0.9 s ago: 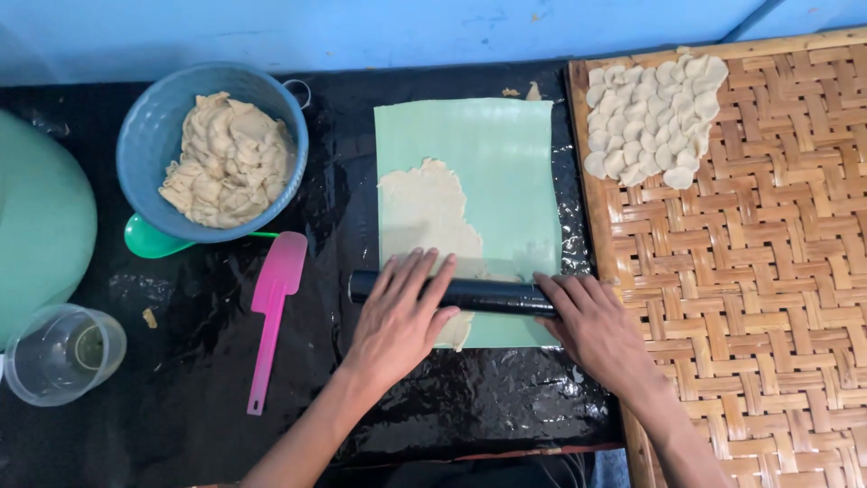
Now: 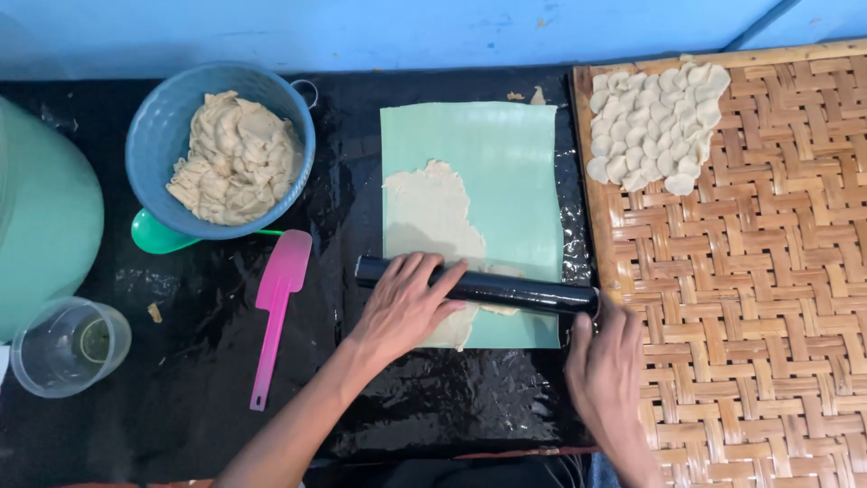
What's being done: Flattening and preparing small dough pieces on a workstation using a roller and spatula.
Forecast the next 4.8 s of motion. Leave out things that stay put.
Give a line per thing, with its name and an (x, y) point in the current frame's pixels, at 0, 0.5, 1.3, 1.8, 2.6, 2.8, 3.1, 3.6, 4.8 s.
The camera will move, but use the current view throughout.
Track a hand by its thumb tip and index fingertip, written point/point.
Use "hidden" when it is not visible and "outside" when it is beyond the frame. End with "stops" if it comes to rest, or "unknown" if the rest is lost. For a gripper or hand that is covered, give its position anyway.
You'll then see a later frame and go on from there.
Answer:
black rolling pin: (477, 287) (450, 247) (440, 279) (439, 288) (445, 278) (442, 277) (445, 251) (440, 273) (438, 307)
light green sheet with flattened dough: (470, 225) (428, 197) stops
left hand: (463, 301)/(457, 255) (429, 277)/(427, 235) (428, 316)/(436, 265) (417, 304)/(420, 265) (433, 332)/(413, 273) (429, 309)/(416, 268) (436, 222)/(417, 175) (433, 283)/(409, 233) (405, 323)/(409, 288)
right hand: (583, 319)/(607, 291) (512, 302)/(523, 285) (504, 270)/(530, 223) (514, 292)/(525, 261) (505, 304)/(526, 258) (507, 303)/(525, 257) (501, 220)/(521, 178) (499, 267)/(520, 221) (512, 333)/(511, 300)

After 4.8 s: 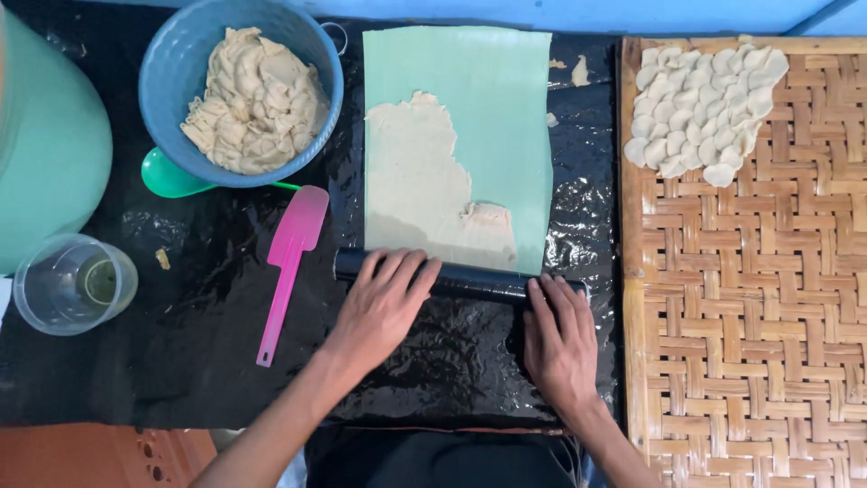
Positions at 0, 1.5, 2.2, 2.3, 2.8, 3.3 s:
black rolling pin: (461, 281) (457, 301) (448, 343) (447, 346) (442, 339) (442, 339)
pink spatula: (290, 267) (290, 267) (290, 267) (290, 267) (290, 271) (387, 297)
left hand: (424, 294)/(432, 259) (426, 347)/(420, 295) (427, 364)/(415, 323) (427, 368)/(417, 326) (291, 306)/(274, 292) (372, 308)/(352, 309)
right hand: (532, 314)/(536, 280) (527, 346)/(539, 304) (522, 358)/(540, 330) (516, 359)/(536, 333) (509, 336)/(525, 301) (510, 311)/(521, 276)

